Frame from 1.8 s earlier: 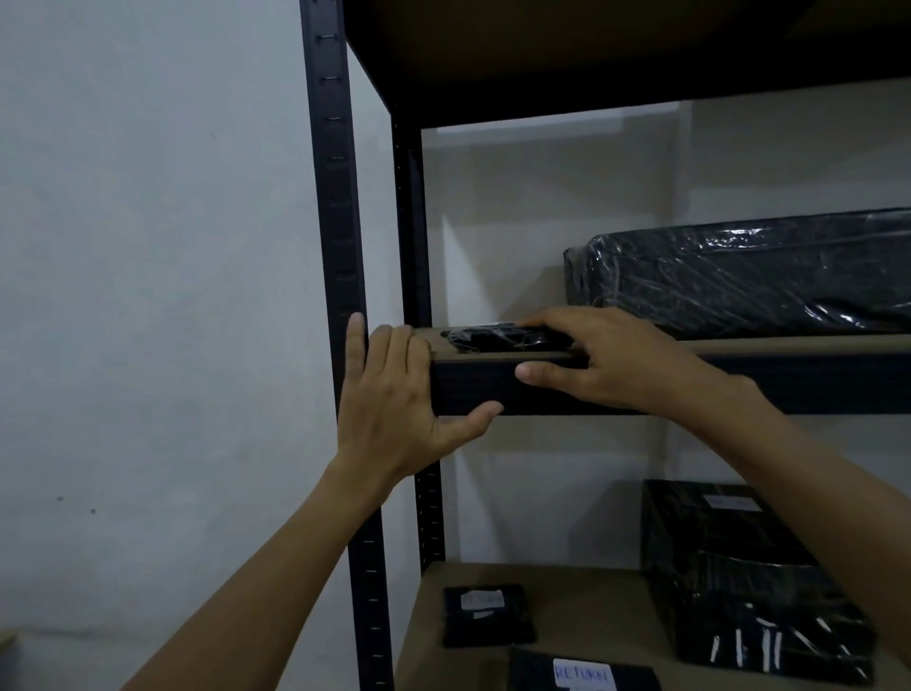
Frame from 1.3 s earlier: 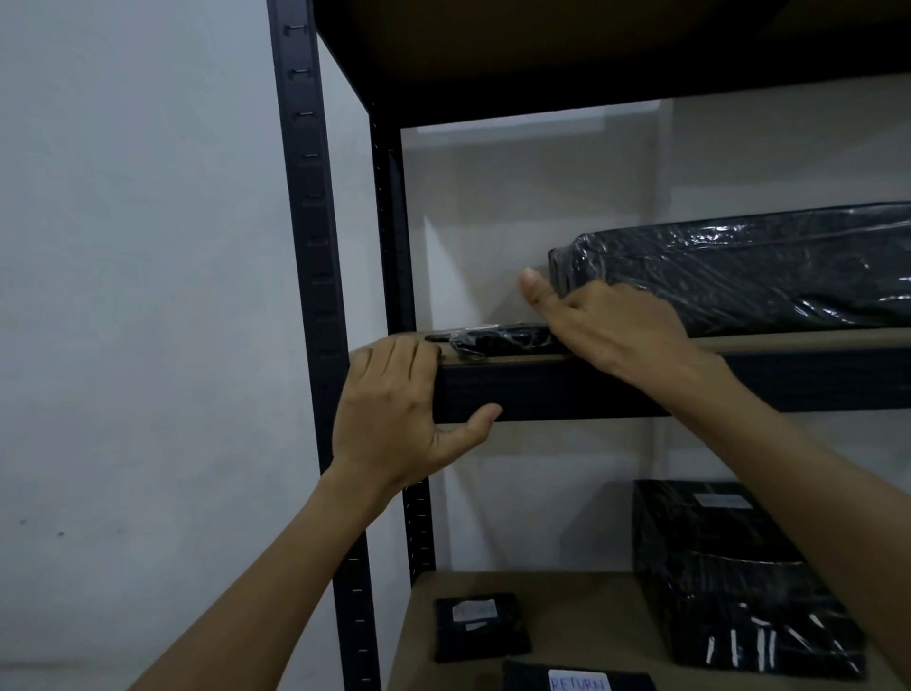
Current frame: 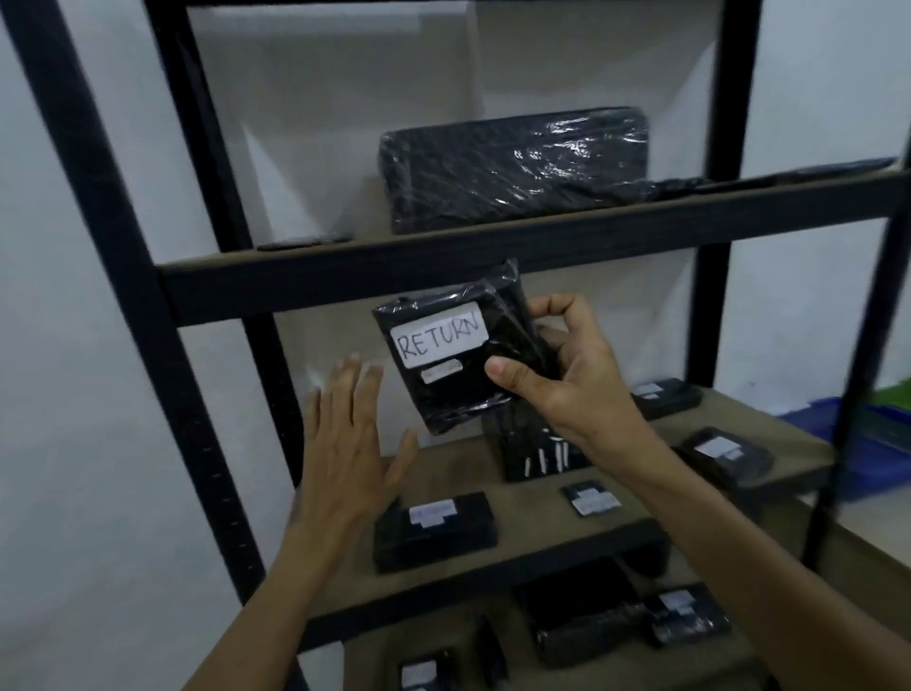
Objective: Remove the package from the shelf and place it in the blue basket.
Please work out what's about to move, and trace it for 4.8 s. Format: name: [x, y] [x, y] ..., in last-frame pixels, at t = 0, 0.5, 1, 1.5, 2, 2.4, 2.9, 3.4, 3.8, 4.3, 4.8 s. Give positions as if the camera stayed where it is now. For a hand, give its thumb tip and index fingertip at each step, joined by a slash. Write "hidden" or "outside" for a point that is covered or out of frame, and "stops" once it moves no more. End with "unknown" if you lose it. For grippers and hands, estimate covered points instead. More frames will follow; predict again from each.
small black RETURN package: [464, 352] outside outside outside outside outside [870, 437] [802, 451] [797, 452] [790, 450] [789, 449]
left hand: [411, 427]/[373, 366] [826, 652]/[765, 550] outside outside outside outside/[871, 439] [910, 469]/[818, 440] [899, 468]/[815, 442] [899, 467]/[807, 441] stops
right hand: [485, 363]/[523, 316] outside outside outside outside outside [885, 431]/[875, 427] [817, 452]/[807, 441] [814, 461]/[798, 444] [806, 455]/[793, 439] [804, 454]/[789, 437]

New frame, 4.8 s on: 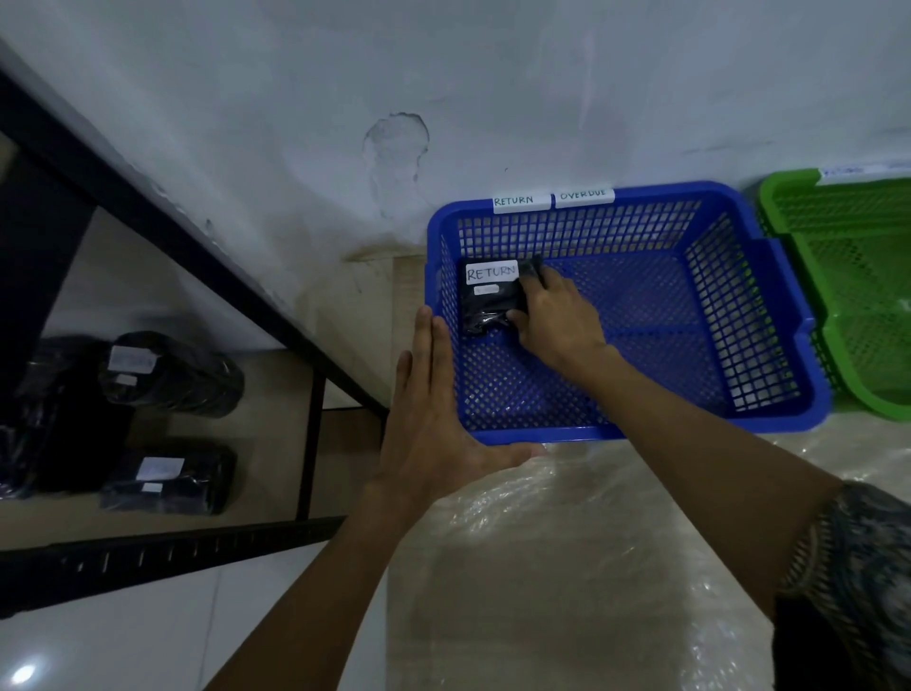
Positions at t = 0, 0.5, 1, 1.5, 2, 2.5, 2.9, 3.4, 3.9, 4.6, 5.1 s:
left hand: [540, 446]/[437, 319] [540, 455]/[432, 318] outside unknown
right hand: [511, 314]/[528, 266] [495, 349]/[517, 287] outside/[536, 556] unknown

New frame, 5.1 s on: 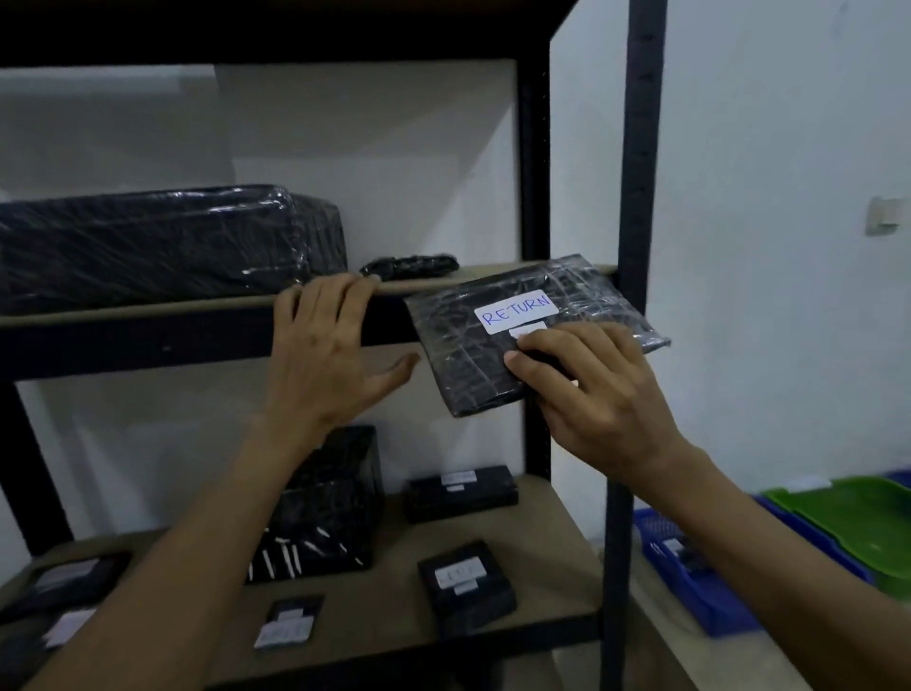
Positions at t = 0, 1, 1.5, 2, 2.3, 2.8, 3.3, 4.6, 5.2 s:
large flat grey-black RETURN package: [530, 331] outside outside [844, 562] [792, 541] [749, 549] [736, 551] stops
left hand: [414, 348]/[368, 285] outside outside/[864, 635] [830, 608]/[779, 591] [757, 579]/[709, 559] [717, 580]/[660, 540] [719, 584]/[663, 538] [727, 561]/[676, 538] outside/[792, 568]
right hand: [536, 357]/[519, 344] outside outside [878, 567]/[865, 562] [817, 545]/[803, 538] [765, 561]/[749, 549] [753, 575]/[728, 556] [764, 568]/[747, 540] outside/[863, 561]

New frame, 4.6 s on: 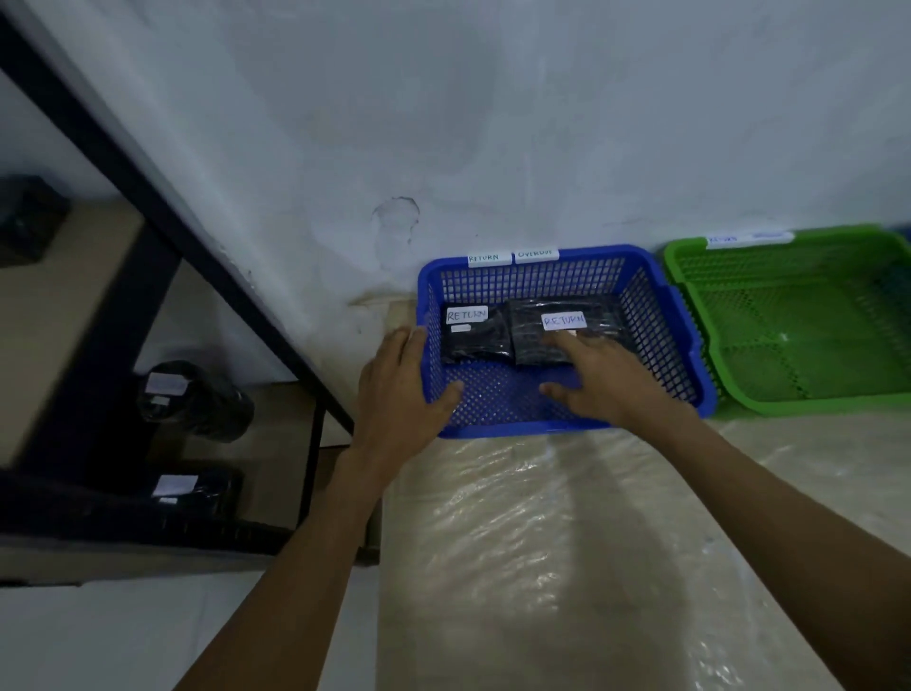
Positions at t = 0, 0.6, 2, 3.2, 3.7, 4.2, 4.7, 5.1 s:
left hand: [462, 379]/[419, 327] outside unknown
right hand: [542, 383]/[548, 337] outside unknown

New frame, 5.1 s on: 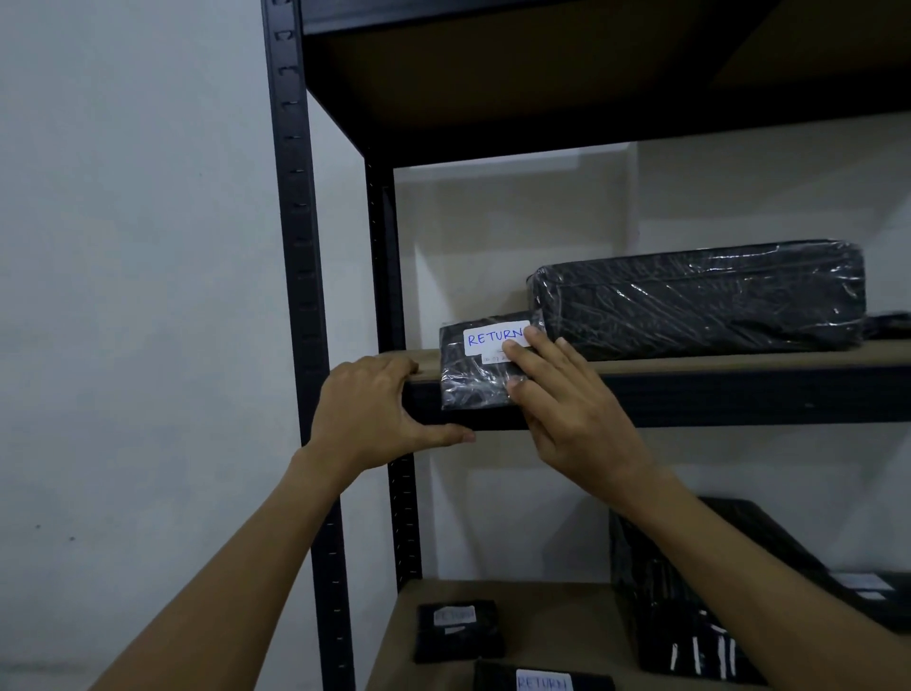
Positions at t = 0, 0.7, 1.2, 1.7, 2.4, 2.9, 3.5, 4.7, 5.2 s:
small thin grey-black RETURN package: [491, 362] [776, 602] hidden hidden outside outside outside outside outside
left hand: [474, 429]/[418, 378] [634, 604]/[553, 483] outside outside outside outside outside outside outside
right hand: [526, 393]/[513, 385] [845, 615]/[811, 619] unknown

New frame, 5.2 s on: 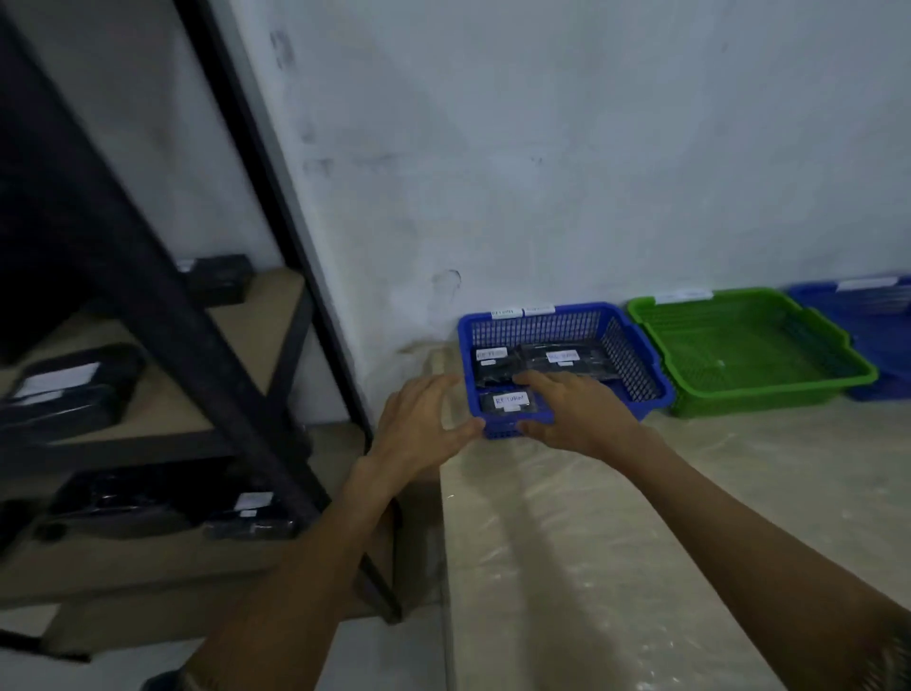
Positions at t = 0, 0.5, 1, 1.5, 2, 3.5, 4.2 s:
left hand: [487, 418]/[458, 370] [218, 602]/[184, 468] unknown
right hand: [517, 419]/[515, 370] [240, 594]/[241, 432] unknown

